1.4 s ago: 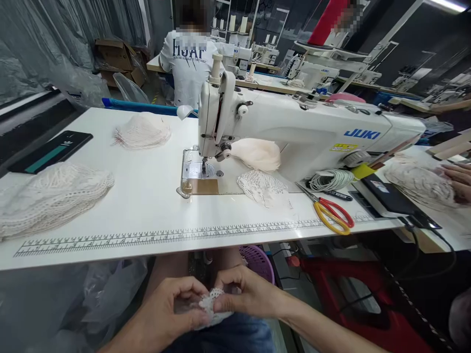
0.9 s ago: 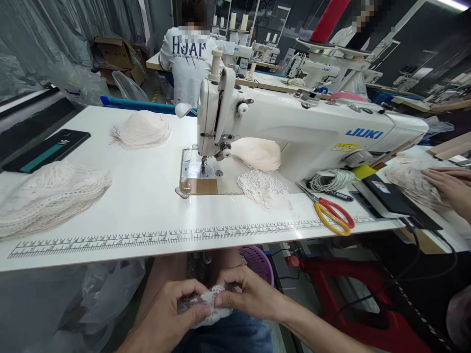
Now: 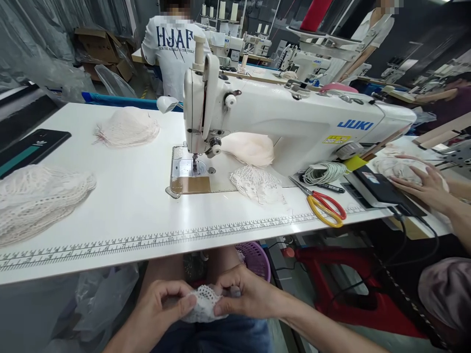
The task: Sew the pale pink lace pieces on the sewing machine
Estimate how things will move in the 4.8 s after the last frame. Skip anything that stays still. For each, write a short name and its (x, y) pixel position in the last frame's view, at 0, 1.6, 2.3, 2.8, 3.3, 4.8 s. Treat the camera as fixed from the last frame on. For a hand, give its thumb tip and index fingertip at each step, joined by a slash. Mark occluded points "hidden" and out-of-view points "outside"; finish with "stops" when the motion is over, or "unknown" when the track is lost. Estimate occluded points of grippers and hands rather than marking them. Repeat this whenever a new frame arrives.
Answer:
pale pink lace piece: (203, 305) (182, 188) (180, 174) (167, 160) (166, 162) hidden
left hand: (201, 295)/(197, 316) (191, 176)/(190, 177) unknown
right hand: (212, 318)/(214, 310) (203, 181)/(195, 183) (197, 187)/(195, 177) (199, 185)/(196, 176) (202, 185)/(200, 179) (200, 182)/(200, 174)

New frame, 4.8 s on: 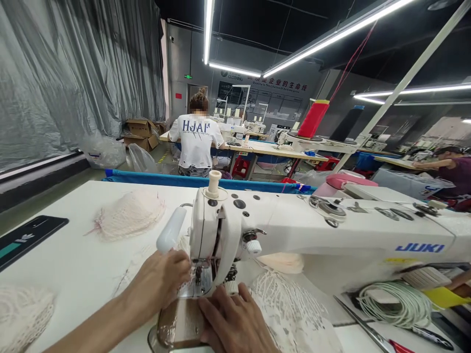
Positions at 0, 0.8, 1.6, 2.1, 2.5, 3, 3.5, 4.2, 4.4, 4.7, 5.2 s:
pale pink lace piece: (293, 309) (293, 309) (293, 309) (292, 308) outside hidden hidden hidden hidden hidden hidden

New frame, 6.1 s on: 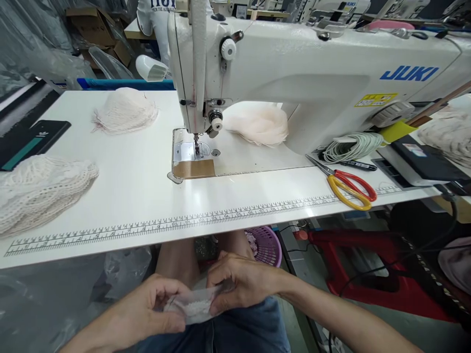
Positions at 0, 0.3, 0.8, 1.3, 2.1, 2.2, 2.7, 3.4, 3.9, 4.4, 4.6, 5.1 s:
pale pink lace piece: (194, 306) (201, 306) (193, 306) (193, 305) (202, 300) (202, 301) (204, 299) (202, 305) (196, 309) (189, 310) stops
left hand: (192, 322)/(196, 315) (201, 312)/(197, 318) (194, 308)/(179, 315) (195, 307)/(188, 315) (193, 312)/(196, 298) (192, 312)/(196, 297) (198, 298)/(201, 306) (204, 300)/(202, 322) (198, 322)/(195, 324) (190, 325)/(188, 329) (195, 318)/(191, 327) (192, 320)/(190, 323)
right hand: (211, 319)/(213, 307) (219, 309)/(214, 305) (217, 320)/(216, 305) (216, 316)/(212, 305) (215, 316)/(215, 302) (214, 315)/(215, 303) (213, 314)/(217, 303) (215, 317)/(215, 306) (208, 323)/(207, 314) (201, 325)/(204, 315) (201, 329)/(204, 314) (195, 312)/(197, 310)

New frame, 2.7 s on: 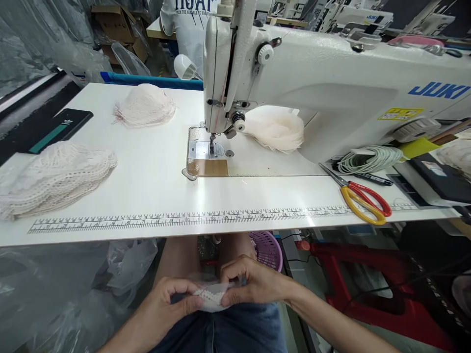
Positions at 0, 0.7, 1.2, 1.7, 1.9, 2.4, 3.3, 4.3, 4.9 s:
pale pink lace piece: (211, 296) (210, 301) (203, 304) (196, 305) (201, 305) (199, 306) (193, 313) (195, 312) (222, 192)
left hand: (206, 294)/(206, 303) (213, 296)/(208, 319) (205, 317)/(200, 320) (197, 319)/(193, 324) (203, 314)/(197, 321) (200, 315)/(196, 318) (191, 318)/(196, 323) (193, 297)/(184, 312) (232, 192)/(225, 199)
right hand: (222, 311)/(223, 302) (224, 314)/(222, 304) (216, 319)/(214, 311) (208, 321)/(211, 312) (208, 325)/(211, 311) (203, 307)/(204, 306) (208, 317)/(207, 308) (207, 297)/(213, 296) (254, 210)/(249, 154)

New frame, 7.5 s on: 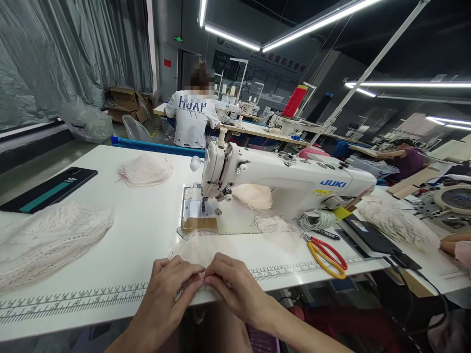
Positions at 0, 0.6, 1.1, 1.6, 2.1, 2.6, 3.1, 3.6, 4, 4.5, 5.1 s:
left hand: (202, 280)/(205, 282) (206, 275)/(207, 287) (205, 274)/(205, 288) (205, 275)/(203, 290) (208, 277)/(208, 287) (204, 277)/(204, 289) (203, 276)/(201, 290) stops
right hand: (207, 275)/(207, 283) (211, 289)/(210, 288) (215, 282)/(213, 289) (227, 270)/(228, 280) (214, 282)/(206, 285) (212, 279)/(211, 289) (217, 281)/(213, 290) (222, 277)/(220, 289) (212, 288)/(210, 288) (211, 285)/(211, 296) (226, 274)/(225, 286)

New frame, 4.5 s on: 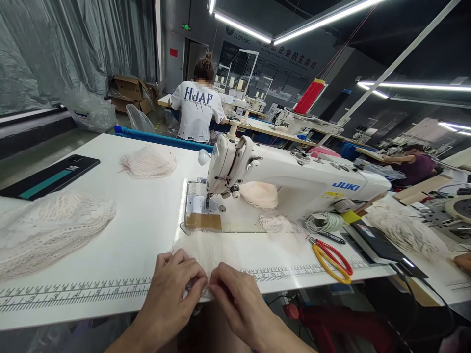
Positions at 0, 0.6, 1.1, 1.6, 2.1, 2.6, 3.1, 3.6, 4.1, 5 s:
pale pink lace piece: (208, 257) (208, 259) (208, 257) (208, 256) (208, 255) (211, 262) (208, 256) (210, 262) (212, 265) (208, 261)
left hand: (204, 275)/(203, 290) (205, 275)/(203, 290) (205, 275)/(203, 290) (205, 275)/(204, 289) (204, 274)/(203, 289) (207, 275)/(204, 287) (204, 273)/(204, 288) (204, 271)/(204, 288) (199, 285)/(205, 294) (193, 294)/(201, 293)
right hand: (215, 285)/(215, 296) (231, 275)/(230, 287) (219, 278)/(215, 290) (216, 281)/(213, 289) (217, 290)/(210, 307) (243, 324)/(246, 331) (214, 282)/(216, 293) (261, 308)/(247, 308) (273, 324)/(266, 312) (222, 300)/(211, 303)

